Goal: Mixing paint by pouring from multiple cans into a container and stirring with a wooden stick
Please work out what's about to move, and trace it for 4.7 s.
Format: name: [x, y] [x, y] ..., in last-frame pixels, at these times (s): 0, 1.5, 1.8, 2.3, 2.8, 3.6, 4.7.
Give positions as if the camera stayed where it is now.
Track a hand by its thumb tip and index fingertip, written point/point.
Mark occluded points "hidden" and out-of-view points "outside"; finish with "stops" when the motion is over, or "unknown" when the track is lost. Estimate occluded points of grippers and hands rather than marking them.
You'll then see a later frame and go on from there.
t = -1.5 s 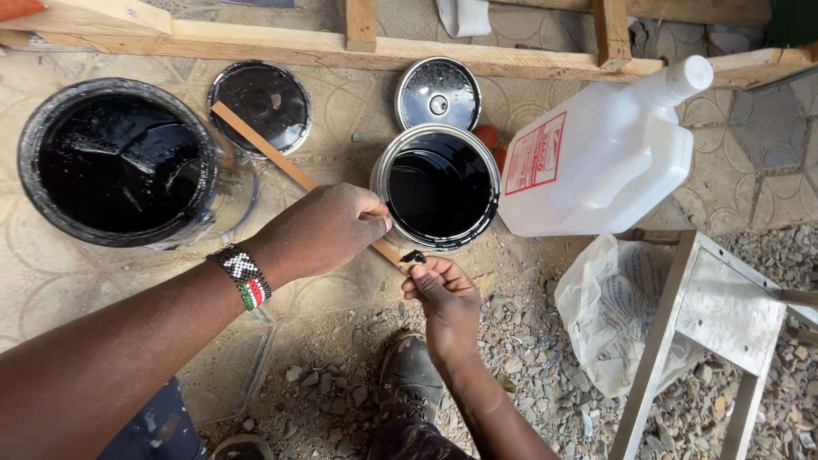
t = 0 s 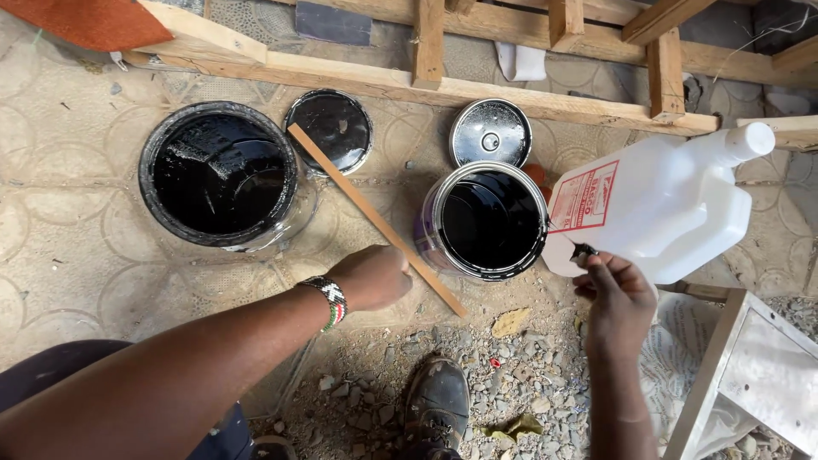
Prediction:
purple paint can: [483, 221] [483, 221] [483, 221] [483, 221] [483, 221] [479, 211] [435, 170]
paint-stained black mixing can: [226, 179] [226, 179] [230, 184] [171, 187] [234, 205] stops
small paint-stained scrap: [583, 253] [409, 294] stops
left hand: [404, 282]/[391, 293] [111, 116]/[140, 158] [139, 134]/[172, 161] [24, 98]/[99, 134] [277, 121]/[257, 124] [421, 172]/[432, 181] [311, 88]/[347, 129]
right hand: [589, 261]/[586, 261] [281, 130]/[299, 159] [232, 101]/[270, 132] [187, 118]/[233, 156] [359, 141]/[359, 136] [507, 161]/[507, 173] [504, 154]/[485, 81]

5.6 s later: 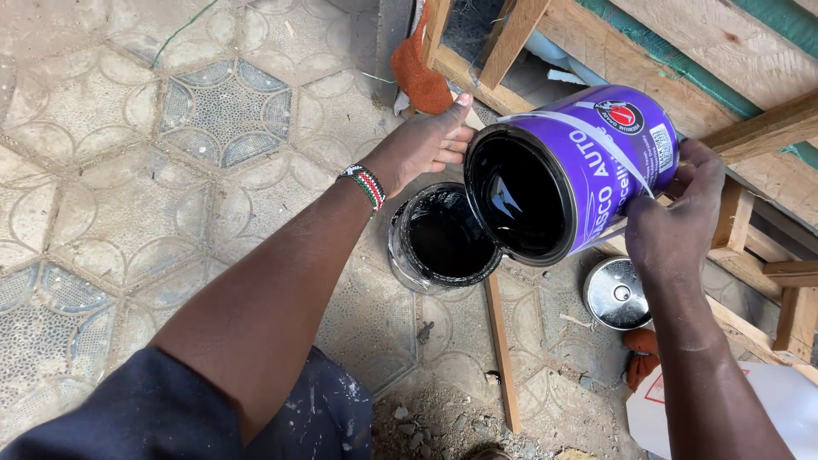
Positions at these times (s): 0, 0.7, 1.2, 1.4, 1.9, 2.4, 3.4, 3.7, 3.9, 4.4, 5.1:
left hand: [464, 99]/[480, 138] [451, 87]/[477, 135] [450, 84]/[478, 134] [447, 83]/[477, 133] [446, 83]/[477, 134] [443, 82]/[477, 131] [441, 80]/[476, 129] [441, 79]/[476, 129] [427, 87]/[459, 134] [396, 234]/[388, 249] [397, 186]/[399, 197]
right hand: [644, 205]/[677, 150] [641, 201]/[678, 157] [649, 200]/[684, 155] [648, 196]/[685, 155] [649, 200]/[688, 158] [652, 195]/[694, 157] [656, 190]/[701, 154] [659, 188]/[703, 154] [661, 191]/[704, 154] [668, 183]/[710, 150] [630, 228]/[664, 193]

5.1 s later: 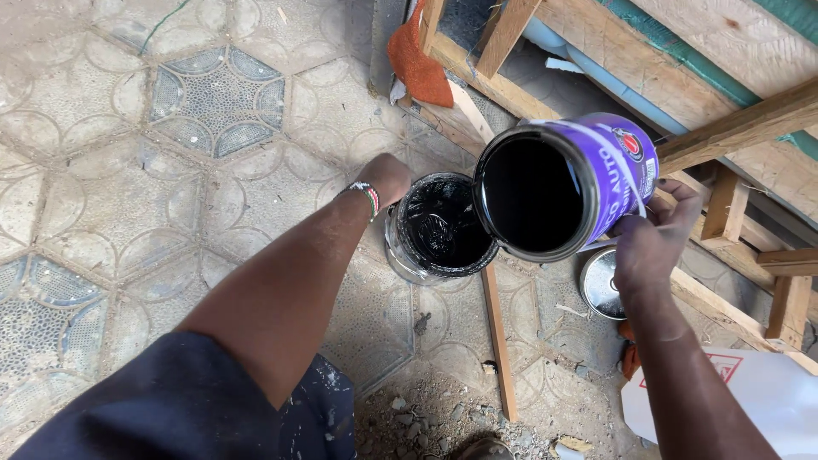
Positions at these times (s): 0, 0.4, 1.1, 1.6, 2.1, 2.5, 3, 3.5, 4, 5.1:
purple paint can: [565, 187] [563, 221] [510, 346] [574, 358] [563, 338] [550, 338] [581, 321] [581, 316] [583, 313] [533, 300]
small paint-stained scrap: [489, 367] [489, 367] [489, 367] [489, 367] [489, 367] [489, 367] [489, 367] [498, 365] [523, 373] [638, 337]
left hand: [391, 182]/[392, 193] [384, 138]/[389, 147] [437, 118]/[429, 123] [561, 248]/[545, 263] [560, 282]/[553, 284] [507, 295]/[495, 294] [528, 320]/[524, 314] [530, 318]/[526, 308] [535, 310]/[533, 298] [487, 285]/[490, 277]
right hand: [625, 225]/[660, 190] [611, 258]/[649, 228] [552, 400]/[554, 372] [608, 331]/[595, 318] [604, 285]/[590, 272] [588, 444]/[576, 443] [467, 382]/[467, 399] [479, 373]/[486, 394] [513, 385]/[512, 382] [634, 345]/[633, 341]

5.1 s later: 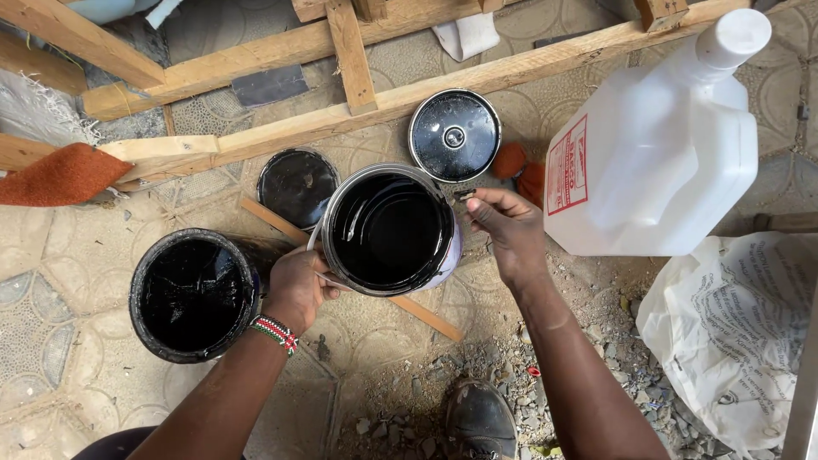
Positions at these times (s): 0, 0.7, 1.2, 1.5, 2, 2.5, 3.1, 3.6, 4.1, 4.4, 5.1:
purple paint can: [389, 231] [404, 214] [406, 212] [407, 211] [403, 213] [401, 212] [395, 214] stops
small paint-stained scrap: [464, 195] [474, 254] [450, 165] [463, 193] [437, 255] [430, 197] [453, 199] [451, 144] [474, 219] [432, 248] [510, 244]
left hand: [329, 267]/[329, 254] [361, 267]/[358, 254] [350, 222]/[360, 232] [351, 220]/[360, 231] [350, 216]/[361, 229] [352, 218]/[362, 228] [346, 220]/[361, 230] [340, 221]/[356, 230] [337, 223]/[353, 234] [341, 224]/[356, 234] [325, 230]/[355, 243]
right hand: [471, 203]/[474, 196] [485, 262]/[483, 260] [459, 158]/[454, 155] [477, 193]/[471, 193] [456, 248]/[459, 246] [452, 192]/[442, 196] [475, 200]/[480, 204] [466, 141]/[462, 132] [478, 212]/[491, 205] [446, 245]/[451, 240] [532, 244]/[535, 239]

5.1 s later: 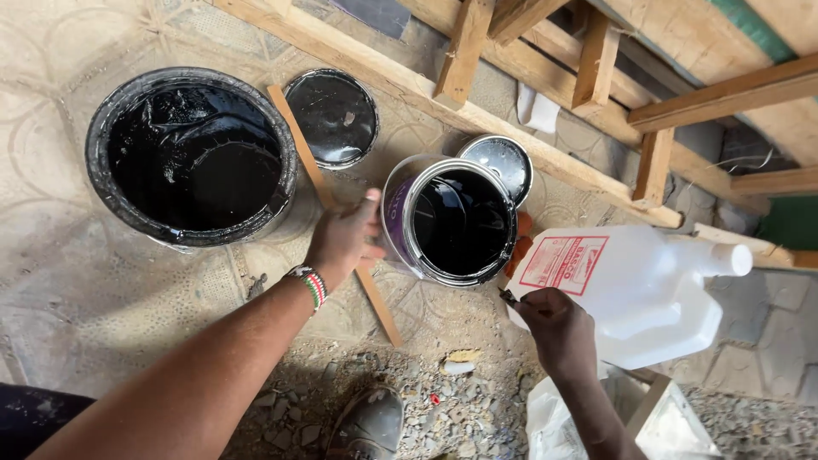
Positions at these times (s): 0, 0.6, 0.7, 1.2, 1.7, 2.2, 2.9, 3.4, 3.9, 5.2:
purple paint can: [452, 221] [452, 221] [452, 221] [452, 221] [466, 221] [494, 185] stops
silver paint can lid: [496, 167] [496, 167] [498, 172] [507, 214] [482, 216] [520, 176] stops
white plastic jug with red label: [620, 294] [620, 294] [620, 294] [620, 294] [620, 294] [620, 294] [613, 326] outside outside outside
white jug cap: [735, 261] [735, 261] [735, 261] [735, 261] [735, 261] [735, 261] [735, 261] outside outside [160, 456]
left hand: [380, 190]/[378, 215] [498, 323]/[500, 321] [508, 301]/[514, 303] [370, 194]/[377, 224] [394, 213]/[404, 222] [479, 258]/[485, 261] [602, 361]/[634, 337] outside outside outside
right hand: [521, 307]/[521, 303] [538, 202]/[554, 181] [528, 188]/[544, 177] [475, 283]/[474, 275] [429, 282]/[455, 224] [705, 373]/[702, 365] [626, 363]/[639, 365] outside outside outside

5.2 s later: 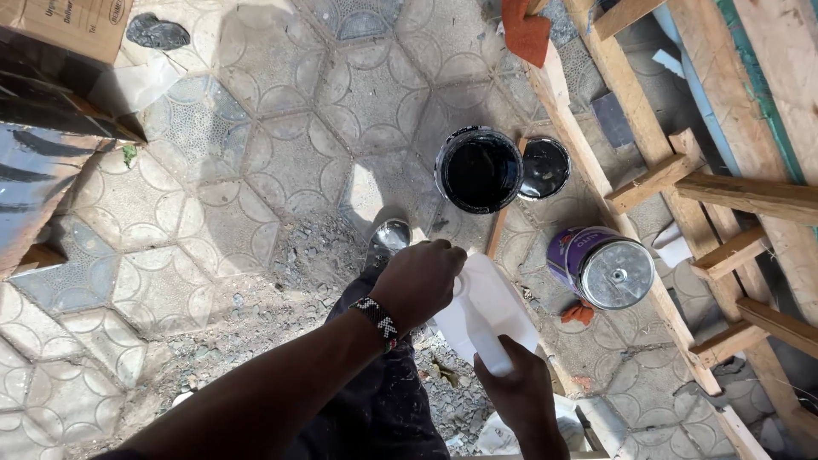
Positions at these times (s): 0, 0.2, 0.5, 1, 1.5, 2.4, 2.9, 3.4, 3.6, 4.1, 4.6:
white plastic jug with red label: [486, 313] [480, 302] [464, 275] [451, 253] [447, 242] [450, 240] [453, 246] [455, 255] [467, 266] [489, 287] [497, 285]
white jug cap: [454, 268] [452, 260] [444, 240] [435, 238] [471, 254] [489, 249] [405, 203] [394, 202] [389, 197] [386, 201] [399, 200]
left hand: [443, 276]/[448, 274] [442, 267]/[451, 259] [428, 249]/[436, 250] [427, 246]/[424, 246] [469, 261]/[463, 262] [479, 251]/[476, 250] [404, 210]/[404, 205] [394, 197]/[392, 198] [380, 194]/[385, 198] [381, 201]/[386, 205] [400, 198]/[401, 206]
right hand: [478, 358]/[486, 360] [470, 344]/[478, 347] [459, 314]/[466, 314] [443, 293]/[449, 292] [466, 289]/[466, 291] [463, 283]/[464, 278] [456, 299]/[469, 286] [442, 283]/[453, 292] [458, 296]/[464, 292] [483, 325]/[493, 330] [491, 322]/[498, 327]

